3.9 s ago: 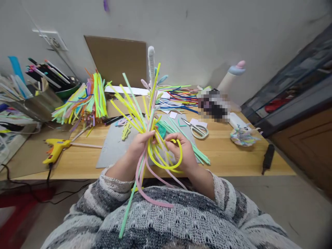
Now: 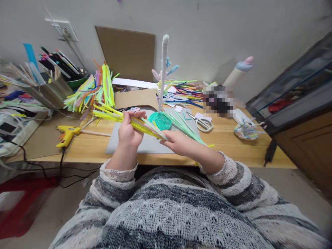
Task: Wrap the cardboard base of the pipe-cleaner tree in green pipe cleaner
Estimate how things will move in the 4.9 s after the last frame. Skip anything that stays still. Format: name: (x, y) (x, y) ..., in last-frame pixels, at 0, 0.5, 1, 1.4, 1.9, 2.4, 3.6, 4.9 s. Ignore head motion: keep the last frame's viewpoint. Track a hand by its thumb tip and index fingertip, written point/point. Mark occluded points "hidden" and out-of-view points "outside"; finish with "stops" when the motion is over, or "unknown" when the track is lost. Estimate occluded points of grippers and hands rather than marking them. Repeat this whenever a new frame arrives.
bundle of yellow, pink and mint pipe cleaners: (145, 128) (145, 127) (112, 119) (150, 123) (144, 115) (150, 121) (124, 119) (112, 123)
left hand: (124, 109)/(132, 114) (110, 105)/(116, 112) (86, 106)/(92, 111) (142, 103)/(149, 108) (144, 105)/(150, 114) (140, 105)/(147, 113) (118, 104)/(123, 112) (110, 104)/(112, 109)
right hand: (160, 143)/(158, 142) (169, 142)/(172, 146) (190, 125)/(193, 129) (162, 113)/(157, 115) (150, 124)/(148, 115) (164, 140)/(161, 136) (178, 131)/(180, 133) (177, 130)/(175, 129)

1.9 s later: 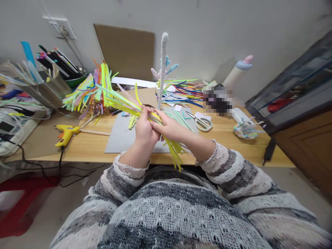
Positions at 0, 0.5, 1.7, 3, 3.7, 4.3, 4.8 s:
bundle of yellow, pink and mint pipe cleaners: (143, 114) (149, 120) (122, 119) (111, 122) (113, 122) stops
left hand: (143, 104)/(149, 113) (139, 104)/(146, 112) (117, 103)/(122, 112) (109, 103)/(111, 109) (111, 105)/(112, 109) (109, 106)/(110, 110) (112, 107)/(113, 112)
right hand: (149, 124)/(147, 114) (163, 139)/(161, 136) (178, 130)/(179, 133) (176, 130)/(174, 128) (187, 117)/(184, 118) (170, 137)/(171, 136) (172, 139)/(172, 139)

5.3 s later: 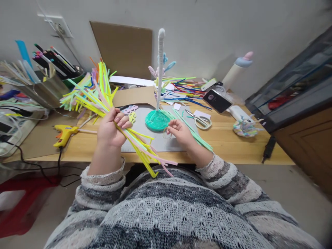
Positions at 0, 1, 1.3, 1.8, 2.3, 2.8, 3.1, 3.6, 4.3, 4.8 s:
bundle of yellow, pink and mint pipe cleaners: (118, 123) (142, 117) (150, 119) (151, 122) (152, 124) (153, 126) (154, 127) (155, 127) (155, 128) (153, 132)
left hand: (116, 108)/(117, 112) (146, 102)/(150, 113) (152, 105)/(151, 107) (148, 117)/(140, 114) (140, 111)/(134, 115) (140, 111)/(136, 114) (139, 110)/(133, 113) (139, 112)/(132, 112) (128, 101)/(122, 105) (153, 118)/(157, 123)
right hand: (168, 127)/(169, 126) (144, 126)/(145, 107) (145, 130)/(148, 131) (148, 132)/(150, 131) (150, 134)/(145, 130) (150, 135)/(146, 133) (151, 136)/(146, 133) (151, 136)/(146, 133) (153, 138)/(153, 139) (152, 138)/(152, 140)

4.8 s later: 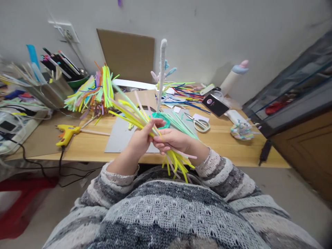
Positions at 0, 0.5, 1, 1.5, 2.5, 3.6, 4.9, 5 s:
bundle of yellow, pink and mint pipe cleaners: (154, 133) (151, 133) (144, 135) (156, 108) (177, 143) (171, 135) (169, 132) (168, 132)
thin tan rubber band: hidden hidden hidden hidden hidden (163, 122) (155, 121) (155, 126)
left hand: (154, 119)/(158, 124) (146, 109)/(148, 121) (125, 100)/(131, 123) (171, 73)/(173, 86) (148, 120)/(139, 127) (164, 128)/(158, 130) (150, 117)/(146, 121) (152, 128)/(149, 132)
right hand: (153, 138)/(153, 140) (153, 143)/(152, 146) (153, 146)/(148, 138) (148, 98)/(148, 100) (160, 148)/(163, 153) (165, 113)/(165, 118) (159, 112)/(161, 119) (159, 113)/(161, 119)

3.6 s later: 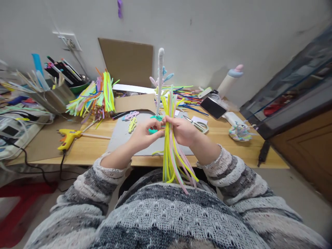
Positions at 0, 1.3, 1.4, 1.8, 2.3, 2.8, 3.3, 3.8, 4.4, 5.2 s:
bundle of yellow, pink and mint pipe cleaners: (170, 137) (168, 134) (167, 135) (167, 134) (166, 129) (171, 136) (165, 135) (155, 135) (150, 134) (87, 87)
thin tan rubber band: (162, 124) (155, 124) (155, 128) (144, 124) (151, 124) (133, 110) (161, 129) (146, 125) (121, 102) (91, 73)
left hand: (163, 131)/(158, 132) (149, 120)/(146, 124) (151, 131)/(148, 134) (138, 112)/(145, 102) (162, 126)/(159, 112) (143, 119)/(147, 102) (149, 123)/(150, 120) (147, 113)/(148, 122) (148, 116)/(151, 120) (92, 90)/(94, 90)
right hand: (164, 116)/(164, 121) (158, 115)/(160, 121) (158, 116)/(160, 122) (162, 113)/(161, 118) (157, 124)/(149, 121) (157, 134)/(161, 139) (163, 130)/(156, 136) (157, 132)/(150, 125) (151, 145)/(152, 144) (201, 149)/(197, 151)

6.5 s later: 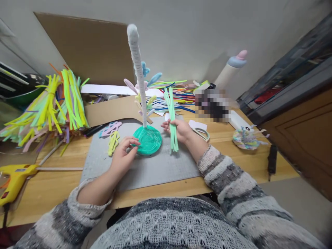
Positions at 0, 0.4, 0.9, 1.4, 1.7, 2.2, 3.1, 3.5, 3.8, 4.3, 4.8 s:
bunch of mint green pipe cleaners: (172, 121) (181, 116) (174, 129) (173, 131) (176, 135) stops
single mint green pipe cleaner: hidden hidden hidden hidden hidden (175, 169) (146, 229) outside outside outside outside
left hand: (139, 147)/(139, 146) (136, 145)/(138, 144) (157, 158)/(159, 144) (152, 153)/(161, 147) (150, 154)/(158, 147) (146, 177)/(153, 169) (120, 237)/(130, 239) outside outside outside outside
right hand: (169, 124)/(168, 122) (177, 120)/(178, 117) (173, 133)/(170, 128) (175, 132)/(175, 134) (181, 125)/(179, 127) (189, 166)/(187, 170) (113, 207)/(115, 174) (127, 191)/(136, 165) (146, 181)/(147, 157) (79, 243)/(72, 209) (92, 215)/(86, 200)

